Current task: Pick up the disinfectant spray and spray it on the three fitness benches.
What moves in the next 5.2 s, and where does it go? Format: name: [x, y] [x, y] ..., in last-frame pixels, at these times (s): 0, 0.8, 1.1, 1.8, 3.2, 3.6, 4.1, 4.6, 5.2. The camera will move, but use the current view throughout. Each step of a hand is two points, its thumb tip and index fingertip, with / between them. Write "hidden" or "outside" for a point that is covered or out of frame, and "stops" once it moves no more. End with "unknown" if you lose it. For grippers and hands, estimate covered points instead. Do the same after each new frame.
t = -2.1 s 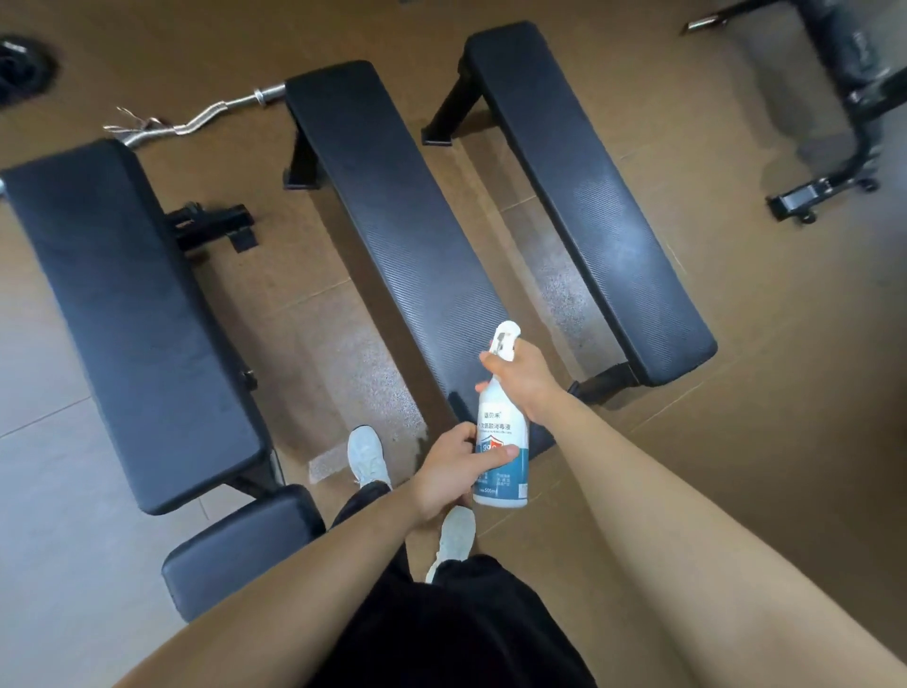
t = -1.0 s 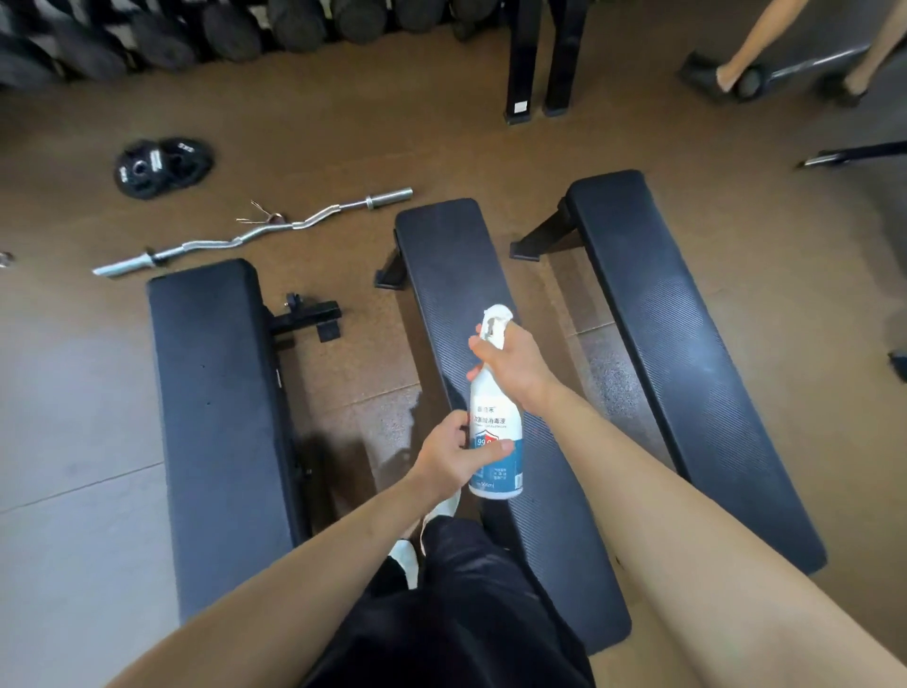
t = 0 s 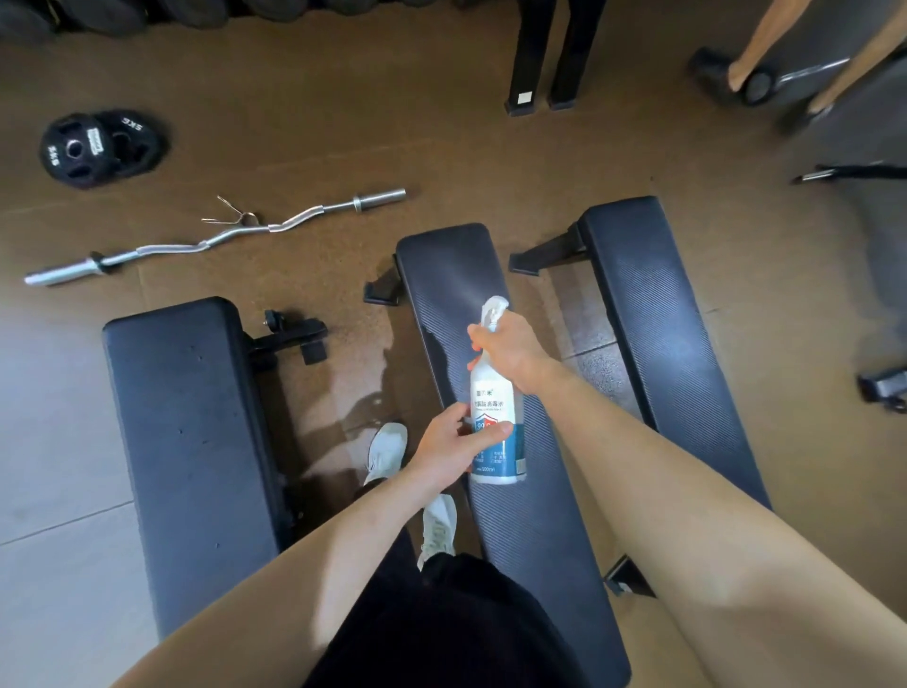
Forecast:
white spray bottle with blue label: [496, 400] [509, 435] [545, 522] outside outside outside outside outside outside
left hand: [511, 426]/[493, 417] [520, 462]/[504, 451] [562, 560]/[538, 540] outside outside outside outside outside outside
right hand: [468, 326]/[477, 334] [480, 360]/[489, 377] [518, 436]/[528, 450] [593, 605]/[599, 606] outside outside outside outside outside

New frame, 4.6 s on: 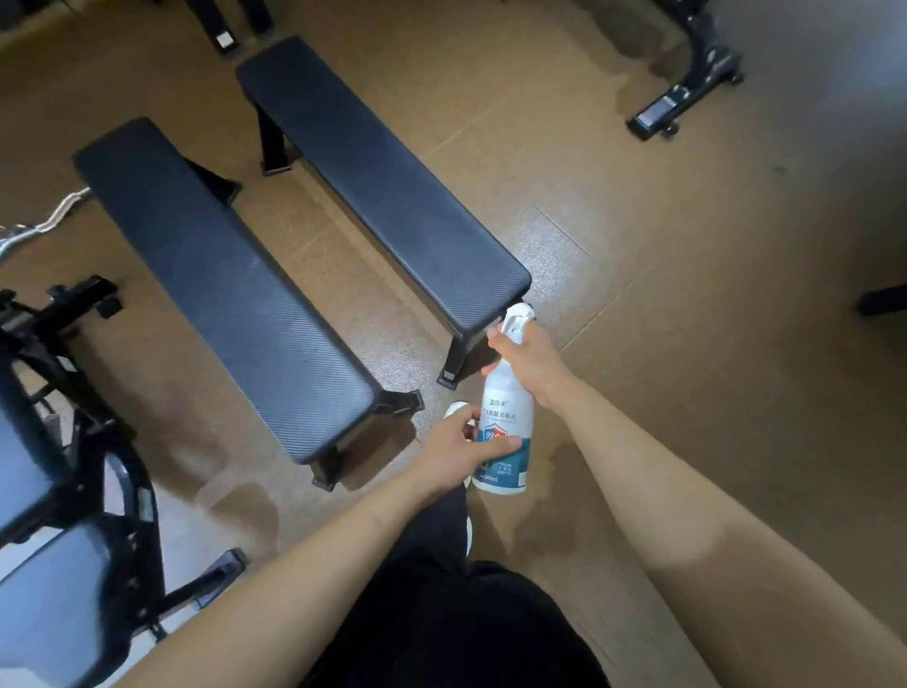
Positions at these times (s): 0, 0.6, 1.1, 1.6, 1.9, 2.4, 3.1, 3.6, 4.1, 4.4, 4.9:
white spray bottle with blue label: [506, 409] [486, 231] [493, 217] [539, 198] [557, 206] [541, 183] [592, 196] [567, 126] [501, 82] [451, 70] [394, 30]
left hand: [521, 442]/[498, 422] [499, 253]/[498, 257] [472, 161]/[441, 172] [509, 161]/[475, 181] [517, 185]/[492, 204] [506, 171]/[489, 190] [559, 204]/[553, 216] [529, 124]/[520, 137] [468, 73]/[456, 90] [420, 67]/[412, 70] [365, 27]/[356, 32]
right hand: [489, 332]/[498, 338] [498, 294]/[497, 270] [517, 267]/[512, 233] [583, 228]/[563, 206] [614, 225]/[584, 211] [595, 192]/[563, 180] [647, 175]/[606, 180] [624, 120]/[584, 120] [553, 82]/[521, 81] [496, 69]/[471, 69] [437, 32]/[420, 30]

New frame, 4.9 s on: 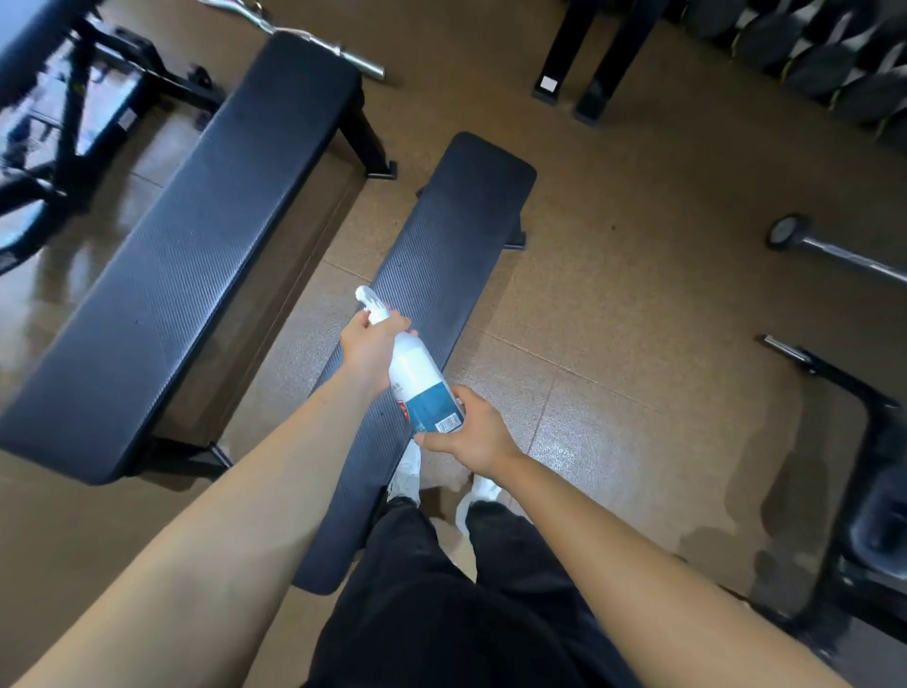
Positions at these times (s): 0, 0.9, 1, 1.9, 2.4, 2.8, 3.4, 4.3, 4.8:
white spray bottle with blue label: [414, 369] [507, 263] [507, 250] [509, 149] [501, 193] [517, 244] [493, 358] [329, 586] outside
left hand: [409, 325]/[395, 318] [489, 228]/[474, 225] [490, 216]/[474, 216] [501, 123]/[494, 122] [490, 166]/[480, 170] [498, 213]/[487, 215] [466, 316]/[455, 318] [310, 530]/[293, 526] [268, 648]/[256, 635]
right hand: [416, 440]/[437, 400] [532, 316]/[532, 288] [532, 299]/[530, 273] [518, 189]/[528, 175] [516, 229]/[522, 218] [543, 292]/[541, 267] [528, 411]/[517, 384] [353, 680]/[360, 620] outside

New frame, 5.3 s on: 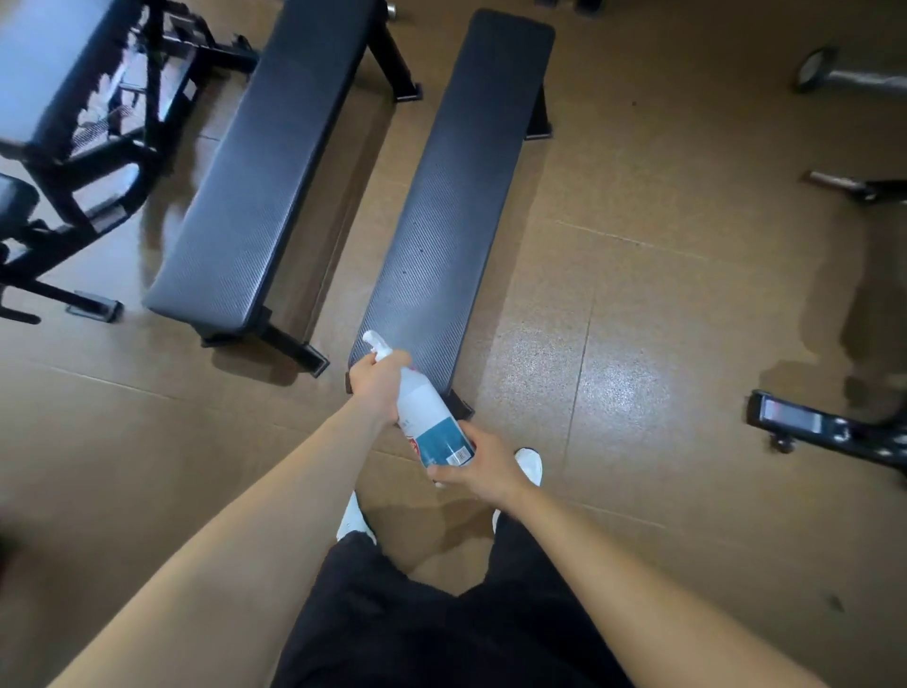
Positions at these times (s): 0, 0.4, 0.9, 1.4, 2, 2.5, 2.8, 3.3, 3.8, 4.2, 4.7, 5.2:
white spray bottle with blue label: [421, 407] [295, 442] [101, 367] [30, 240] [25, 159] outside outside outside outside outside outside outside
left hand: [411, 359]/[401, 360] [315, 385]/[302, 383] [118, 318]/[111, 319] [54, 206]/[48, 207] [68, 127]/[61, 122] outside outside outside outside outside outside outside
right hand: [424, 469]/[440, 430] [276, 513]/[319, 473] [96, 438]/[141, 398] [1, 301]/[58, 283] outside/[45, 208] outside outside outside outside outside outside outside

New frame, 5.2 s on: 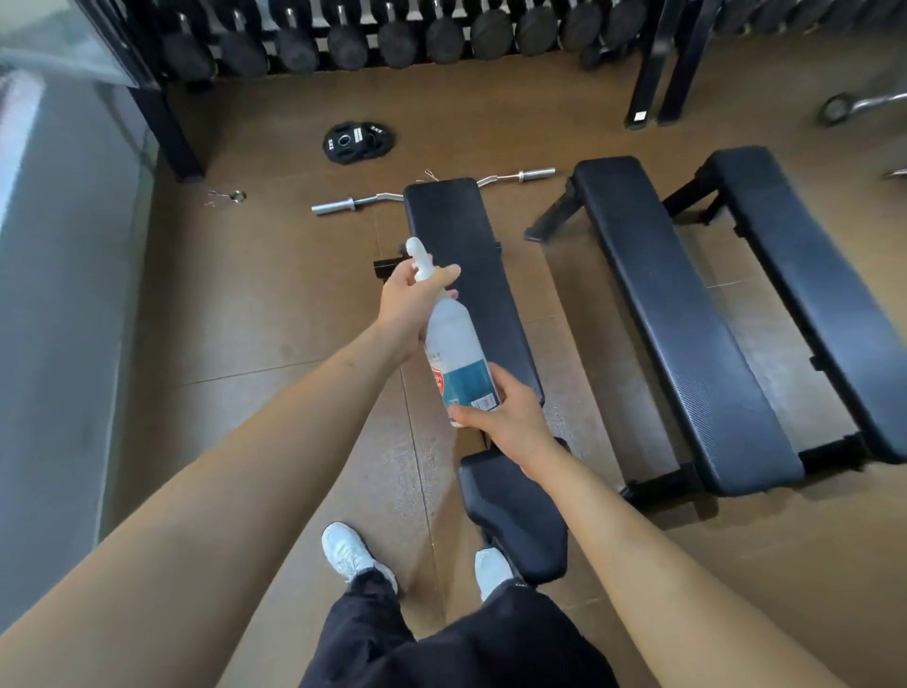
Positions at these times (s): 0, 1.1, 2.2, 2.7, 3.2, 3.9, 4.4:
white spray bottle with blue label: [452, 338] outside outside outside outside outside outside
left hand: [460, 263]/[435, 264] [7, 379]/outside outside outside outside outside outside
right hand: [452, 405]/[465, 369] outside outside outside outside outside outside

